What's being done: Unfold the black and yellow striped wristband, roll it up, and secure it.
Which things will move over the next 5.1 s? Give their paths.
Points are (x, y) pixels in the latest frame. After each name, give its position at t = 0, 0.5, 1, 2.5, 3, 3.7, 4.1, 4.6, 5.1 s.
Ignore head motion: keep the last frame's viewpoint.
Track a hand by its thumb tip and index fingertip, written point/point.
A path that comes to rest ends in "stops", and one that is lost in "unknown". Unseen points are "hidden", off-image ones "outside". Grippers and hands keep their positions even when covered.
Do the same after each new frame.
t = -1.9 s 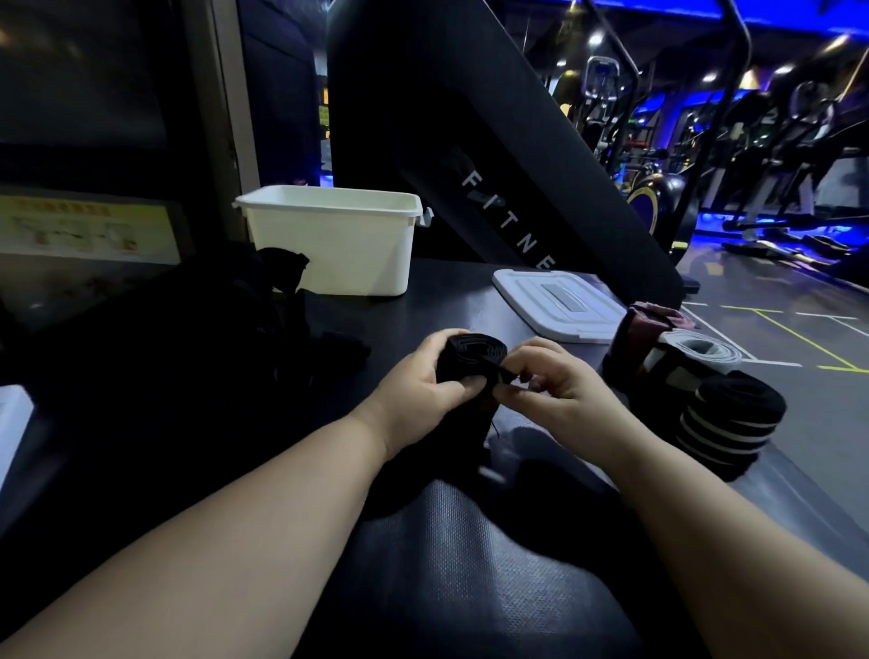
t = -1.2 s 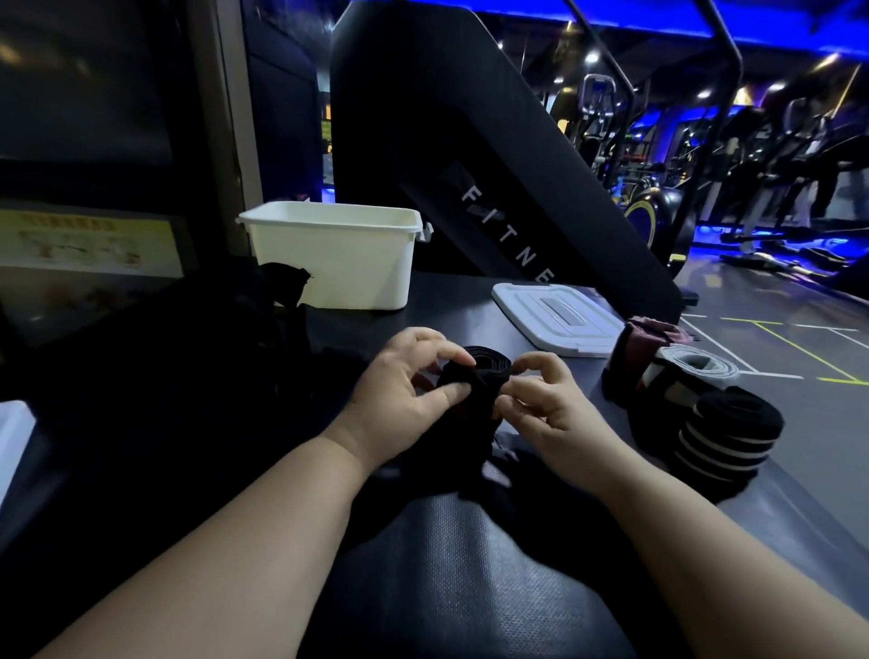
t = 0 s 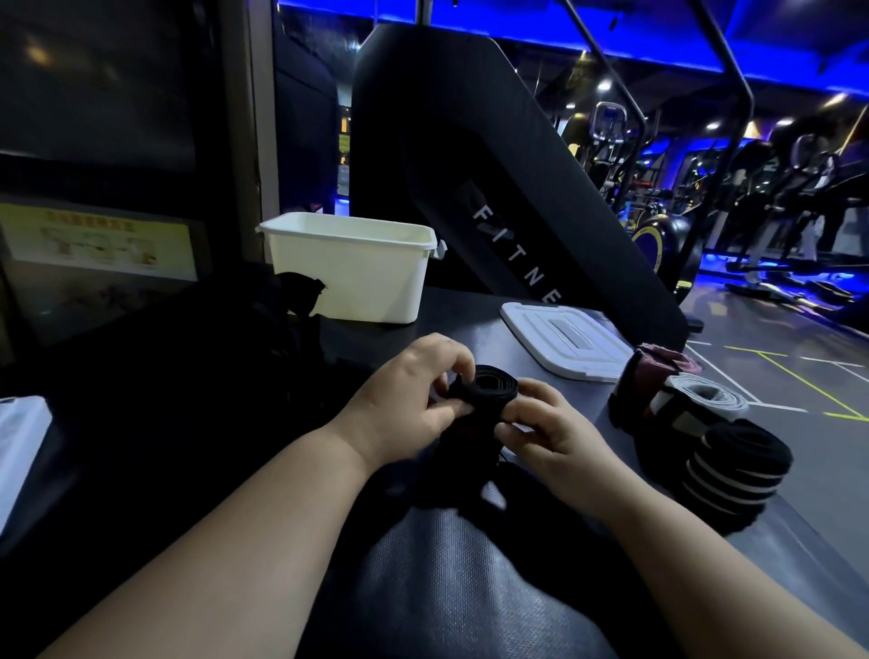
black and yellow striped wristband: (481, 409) (481, 408) (480, 417) (499, 421) (500, 419) (501, 409) (501, 417) (500, 430) (511, 433)
left hand: (466, 403)/(469, 379) (468, 400)/(474, 380) (454, 399)/(457, 383) (496, 427)/(494, 383) (498, 426)/(496, 382) (475, 373)/(476, 377) (472, 392)/(454, 375) (466, 385)/(470, 392) (460, 381)/(437, 366)
right hand: (494, 431)/(492, 430) (493, 440)/(487, 425) (492, 448)/(503, 363) (485, 455)/(505, 411) (501, 432)/(511, 413) (510, 455)/(505, 383) (507, 445)/(534, 387) (515, 466)/(511, 397) (519, 466)/(506, 413)

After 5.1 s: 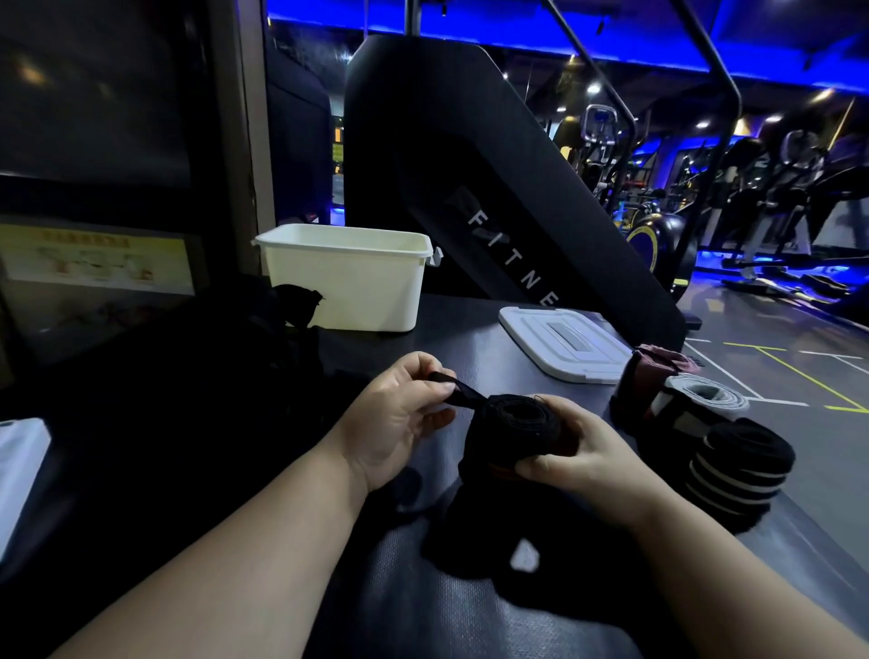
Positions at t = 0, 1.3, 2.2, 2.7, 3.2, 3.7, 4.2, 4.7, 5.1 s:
black and yellow striped wristband: (512, 440) (513, 427) (518, 423) (494, 452) (496, 453) (500, 448) (497, 435) (505, 430) (504, 424)
left hand: (459, 389)/(436, 374) (485, 406)/(471, 410) (497, 420)/(507, 396) (477, 415)/(483, 398) (479, 413)/(484, 403) (478, 448)/(468, 433) (482, 428)/(468, 423) (488, 428)/(477, 422) (485, 423)/(476, 415)
right hand: (521, 473)/(507, 419) (498, 450)/(536, 424) (489, 442)/(540, 417) (514, 498)/(491, 412) (498, 500)/(492, 413) (491, 479)/(491, 424) (513, 459)/(504, 406) (497, 437)/(508, 397) (496, 436)/(521, 411)

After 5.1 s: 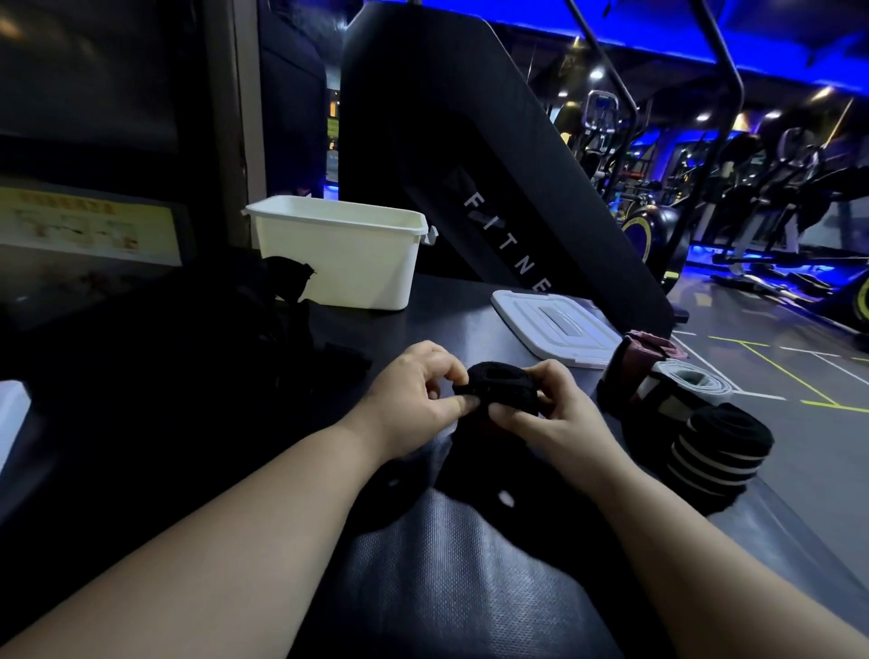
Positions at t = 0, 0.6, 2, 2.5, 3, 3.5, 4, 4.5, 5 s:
black and yellow striped wristband: (494, 402) (496, 402) (487, 398) (489, 398) (487, 400) (488, 407) (484, 413) (514, 396) (548, 366)
left hand: (475, 401)/(467, 392) (471, 395)/(470, 384) (475, 390)/(450, 399) (463, 390)/(469, 348) (464, 403)/(476, 360) (460, 430)/(466, 373) (464, 466)/(468, 403) (486, 420)/(492, 381) (533, 382)/(528, 350)
right hand: (486, 413)/(511, 390) (494, 395)/(521, 387) (494, 407)/(517, 383) (495, 423)/(503, 374) (490, 436)/(496, 372) (489, 450)/(496, 379) (485, 456)/(492, 395) (508, 436)/(517, 385) (553, 399)/(561, 361)

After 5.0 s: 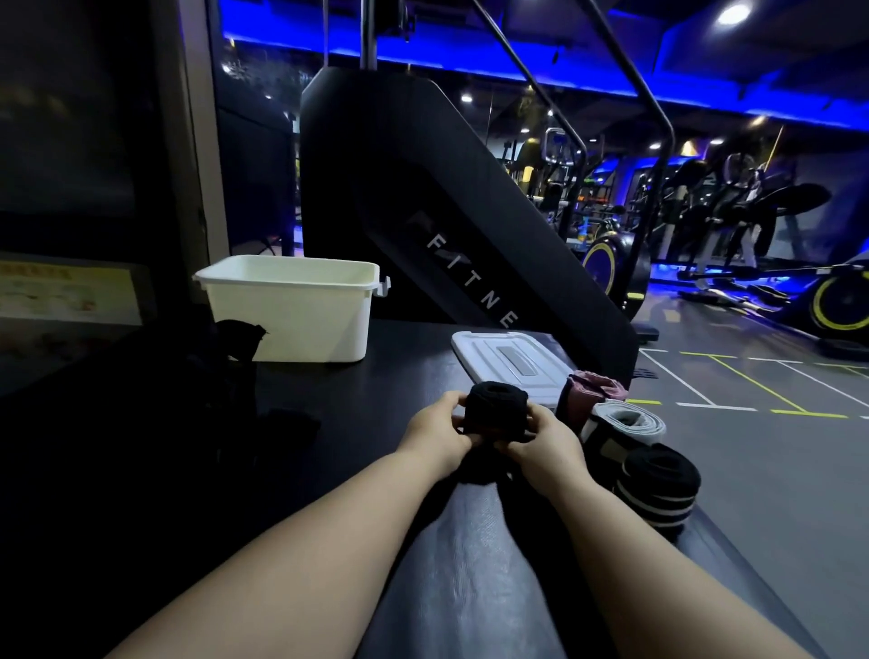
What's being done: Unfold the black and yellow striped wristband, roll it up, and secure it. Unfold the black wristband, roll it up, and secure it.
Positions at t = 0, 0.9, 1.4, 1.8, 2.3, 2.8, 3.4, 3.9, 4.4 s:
black and yellow striped wristband: (494, 414) (505, 398) (501, 406) stops
black wristband: (281, 433) (281, 433) (281, 433) (281, 433) (281, 433) (268, 422) (344, 465) (364, 481) (383, 466)
left hand: (479, 433)/(474, 400) (484, 415)/(482, 390) (445, 425)/(436, 429) (279, 400)/(266, 391) (231, 416)/(232, 406) (229, 400)/(220, 391) (312, 449)/(281, 396) (313, 457)/(298, 471) (328, 450)/(308, 475)
right hand: (501, 448)/(508, 408) (513, 426)/(512, 408) (469, 425)/(486, 448) (376, 439)/(392, 447) (254, 409)/(289, 380) (264, 433)/(278, 416) (371, 508)/(384, 482) (419, 515)/(402, 460) (426, 489)/(443, 444)

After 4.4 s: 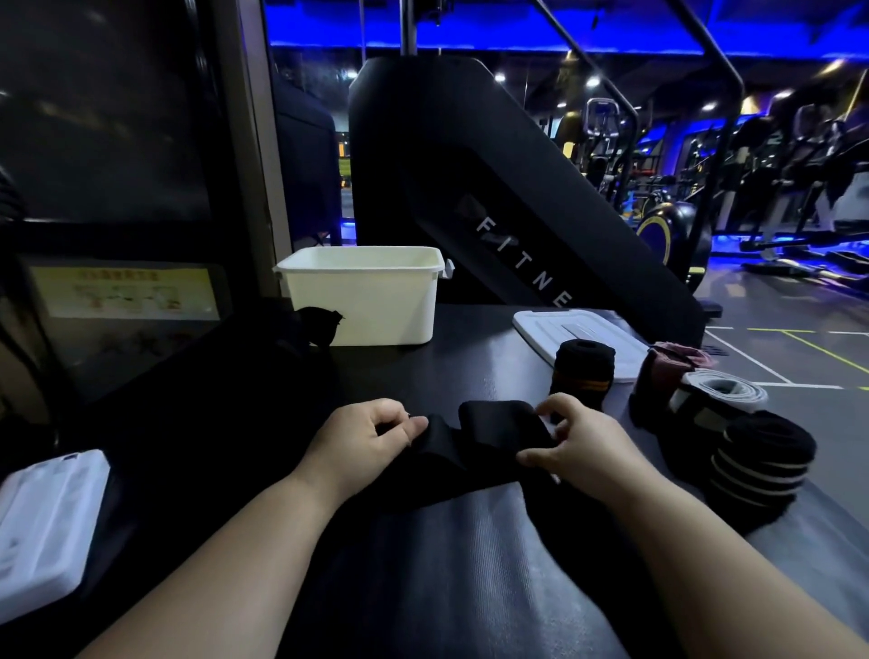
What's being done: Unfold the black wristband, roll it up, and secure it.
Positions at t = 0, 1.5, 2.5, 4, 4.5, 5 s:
black wristband: (468, 438) (456, 440) (485, 478) (572, 548) (525, 537) (468, 542)
left hand: (424, 419)/(409, 442) (448, 397)/(418, 427) (483, 472)/(483, 438) (576, 559)/(532, 508) (553, 552)/(518, 496) (404, 520)/(446, 495)
right hand: (517, 456)/(530, 414) (465, 452)/(470, 401) (503, 463)/(514, 448) (701, 561)/(660, 529) (543, 536)/(543, 508) (508, 530)/(497, 480)

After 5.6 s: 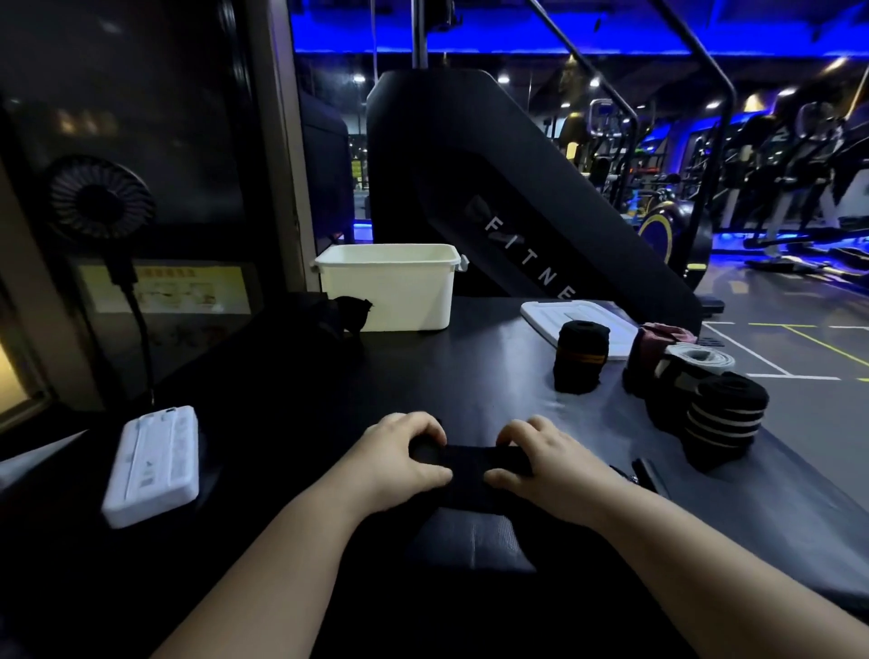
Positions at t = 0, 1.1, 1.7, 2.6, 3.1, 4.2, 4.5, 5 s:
black wristband: (471, 477) (450, 479) (443, 479) (441, 475) (426, 490) stops
black wristband: (344, 315) (344, 315) (344, 315) (344, 315) (344, 315) (345, 312) (392, 306) (489, 361)
left hand: (452, 471)/(449, 438) (423, 467)/(415, 440) (391, 458)/(409, 443) (404, 444)/(383, 426) (343, 348)/(316, 356) (335, 300)/(332, 303) (367, 284)/(372, 288) (428, 326)/(427, 328)
right hand: (482, 473)/(496, 443) (461, 478)/(449, 448) (453, 480)/(449, 448) (443, 487)/(440, 441) (379, 362)/(382, 355) (336, 312)/(346, 328) (392, 302)/(417, 303) (551, 344)/(539, 343)

